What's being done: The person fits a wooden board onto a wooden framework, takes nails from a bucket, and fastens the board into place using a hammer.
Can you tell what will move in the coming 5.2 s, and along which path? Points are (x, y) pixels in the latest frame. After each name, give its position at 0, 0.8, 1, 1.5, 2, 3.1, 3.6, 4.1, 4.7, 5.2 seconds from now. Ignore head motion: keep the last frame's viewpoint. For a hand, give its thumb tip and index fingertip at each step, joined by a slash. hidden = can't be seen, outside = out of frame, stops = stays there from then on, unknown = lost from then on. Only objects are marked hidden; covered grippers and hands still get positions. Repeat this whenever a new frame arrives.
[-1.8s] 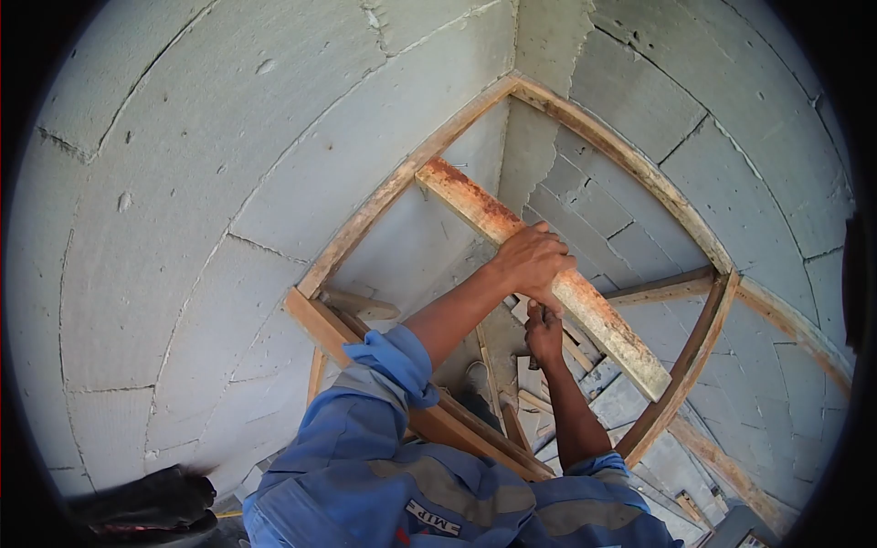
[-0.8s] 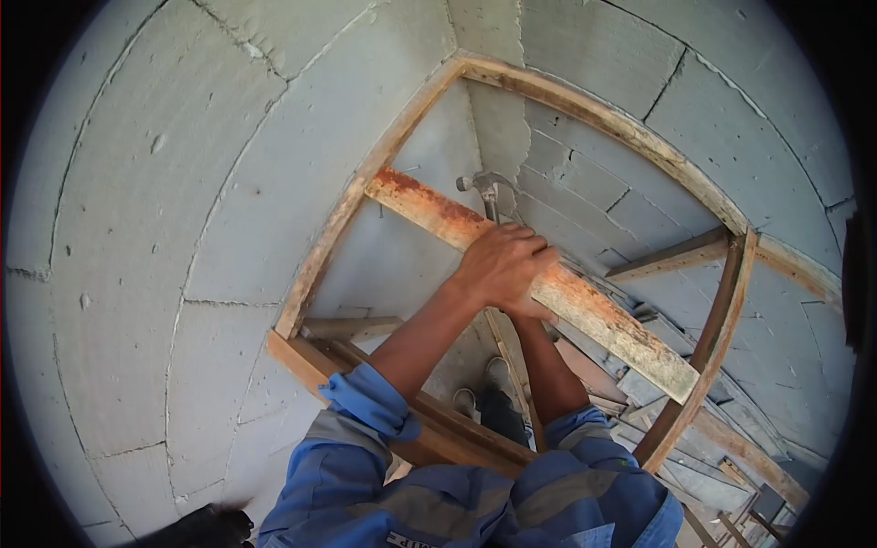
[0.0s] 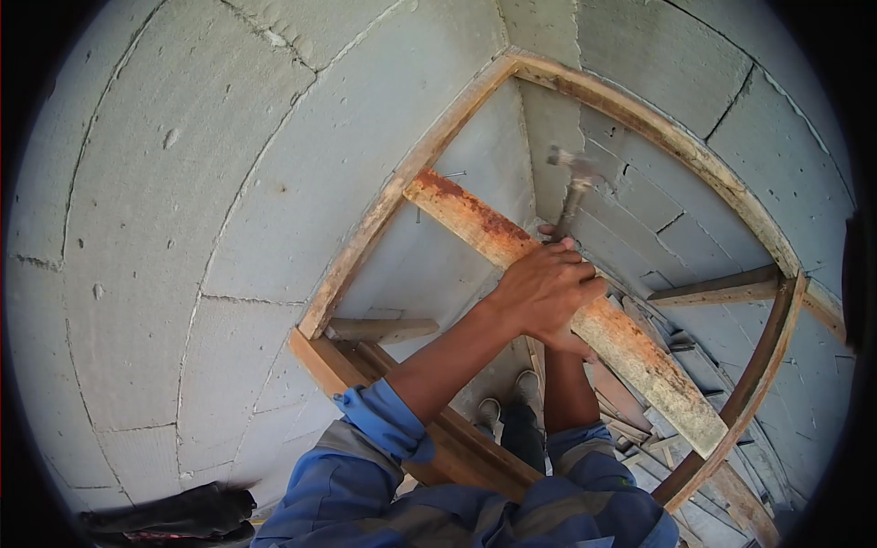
claw hammer: (567, 215) (635, 249) (490, 207) (569, 234) (533, 210) (539, 217) (593, 219) (590, 217) (623, 229) (633, 242)
left hand: (585, 359)/(592, 289) (586, 359)/(596, 288) (577, 363)/(592, 295) (565, 368)/(585, 308) (569, 365)/(589, 302) (594, 352)/(595, 274) (596, 358)/(596, 272) (590, 361)/(593, 276) (588, 359)/(595, 274) (584, 356)/(595, 277)
right hand: (583, 276)/(567, 276) (599, 279)/(583, 275) (584, 278)/(568, 274) (588, 285)/(572, 279) (589, 280)/(572, 273) (591, 277)/(574, 265) (597, 275)/(578, 261) (601, 274)/(583, 258) (621, 256)/(600, 237) (628, 257)/(606, 236)

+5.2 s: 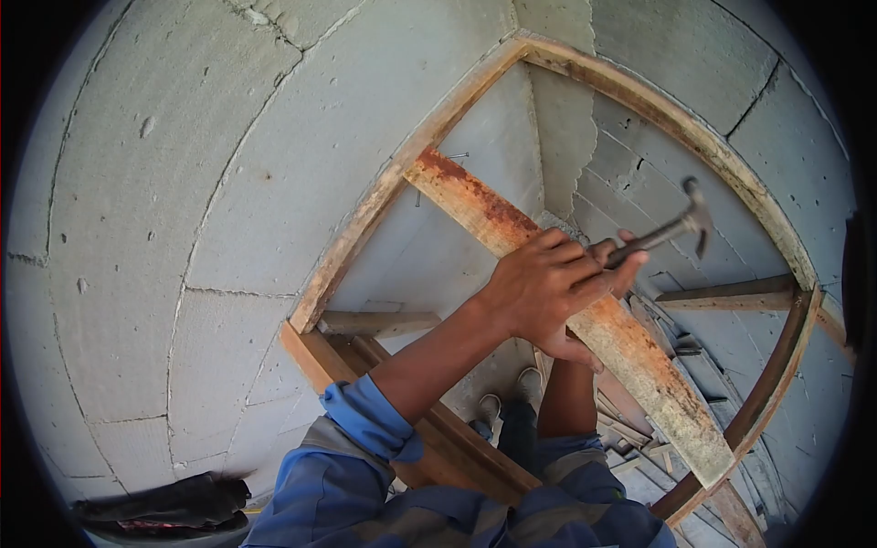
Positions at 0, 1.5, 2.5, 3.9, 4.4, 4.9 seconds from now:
claw hammer: (648, 242) hidden (521, 198) (591, 216) (544, 225) (475, 268)
right hand: (642, 259)/(619, 234) (614, 269)/(591, 244) (596, 273)/(575, 250) (609, 277)/(586, 246) (565, 276)/(538, 259) (498, 273)/(515, 227)

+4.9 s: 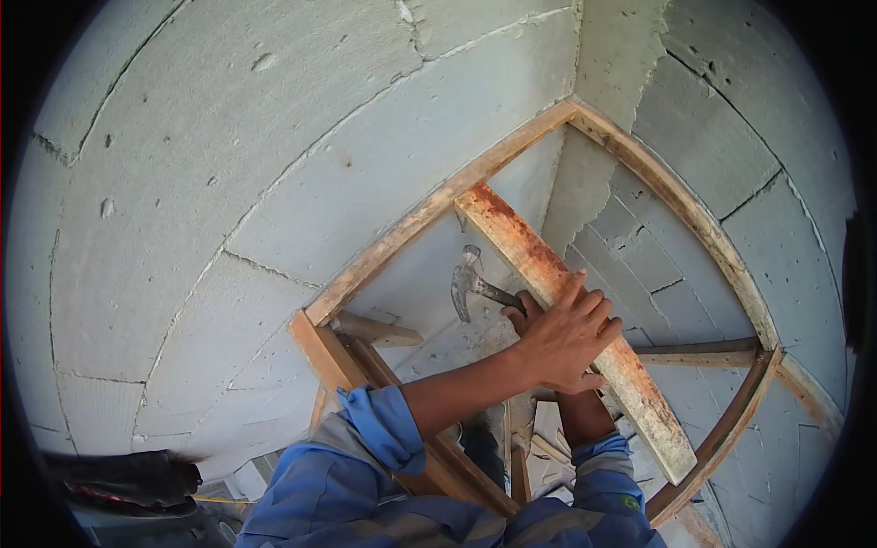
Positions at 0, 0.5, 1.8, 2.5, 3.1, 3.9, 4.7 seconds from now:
claw hammer: (497, 295) (499, 276) (471, 340) (469, 255) (463, 292) (465, 360) (450, 381)
rust-stained wooden board: (585, 318) (587, 317) (590, 323) (601, 324) (601, 327) (592, 320) (591, 319)
left hand: (599, 381)/(608, 324) (620, 388)/(638, 352) (622, 391)/(640, 348) (622, 400)/(640, 356) (622, 399)/(642, 355) stops
right hand: (519, 303)/(537, 266) (507, 301)/(533, 260) (481, 352)/(509, 335) (463, 292)/(471, 292) (459, 323)/(476, 314) (474, 364)/(501, 344) (470, 368)/(495, 349)

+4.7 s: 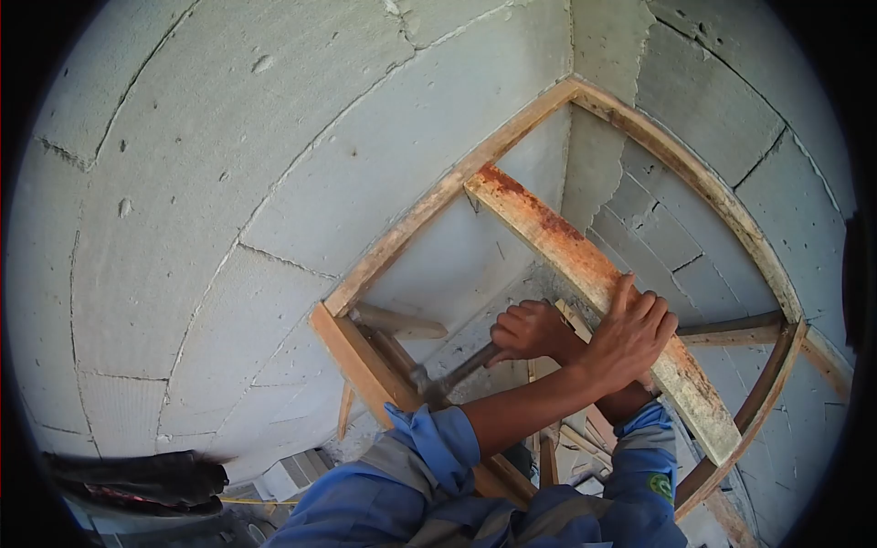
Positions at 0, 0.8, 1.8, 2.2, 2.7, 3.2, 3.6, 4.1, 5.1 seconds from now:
claw hammer: (470, 366) (475, 370) (483, 351) (510, 252) (480, 296) (471, 344) (469, 330) (488, 254) (578, 255)
left hand: (648, 370)/(662, 321) (649, 367)/(663, 320) (645, 370)/(664, 320) (652, 367)/(663, 328) (647, 375)/(669, 328) (646, 376)/(670, 325) (643, 378)/(668, 326) (647, 386)/(671, 330) (639, 386)/(669, 327)
right hand: (490, 352)/(515, 331) (502, 344)/(528, 317) (501, 343)/(523, 311) (504, 283)/(528, 268) (490, 311)/(516, 299) (493, 320)/(514, 300) (488, 309)/(513, 297) (493, 279)/(518, 278) (579, 289)/(568, 300)

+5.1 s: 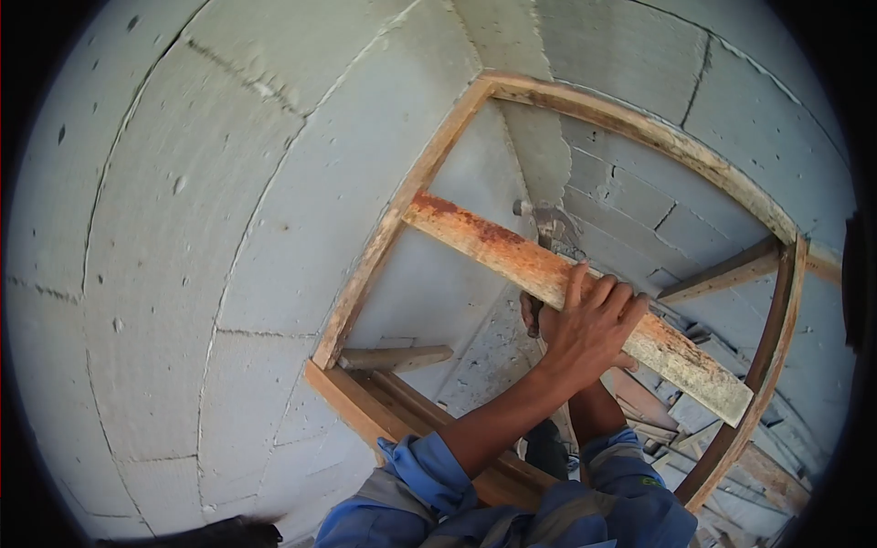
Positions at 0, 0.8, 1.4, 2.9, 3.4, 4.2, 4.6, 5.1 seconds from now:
claw hammer: (543, 247) (560, 231) (524, 216) (601, 507) outside outside outside (526, 541)
rust-stained wooden board: (582, 293) (583, 296) (581, 293) (617, 303) stops
right hand: (553, 280)/(546, 294) (526, 257)/(518, 266) (513, 252)/(506, 259) (582, 537)/(600, 524) outside outside outside (518, 542)/(508, 543)

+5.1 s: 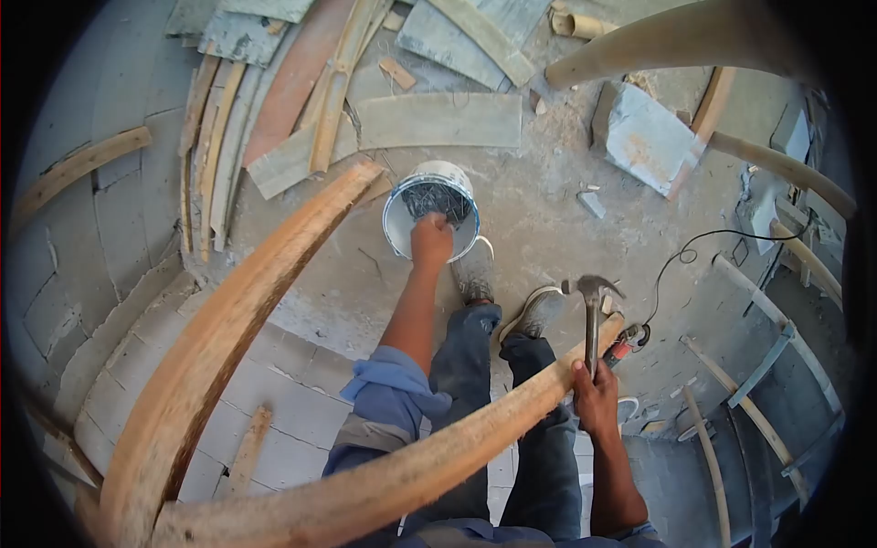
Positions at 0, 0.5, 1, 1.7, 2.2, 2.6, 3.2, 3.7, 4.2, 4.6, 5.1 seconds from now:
claw hammer: (592, 330) (530, 272) (558, 281) outside hidden hidden hidden hidden hidden hidden hidden
small bunch of nails: hidden hidden (432, 217) (417, 521) hidden hidden hidden hidden hidden hidden hidden
left hand: (449, 226)/(442, 216) (444, 213)/(434, 209) (439, 214)/(441, 222) (435, 525)/(428, 504) unknown
right hand: (578, 362)/(578, 378) (526, 304)/(545, 317) (547, 319)/(565, 334) outside unknown

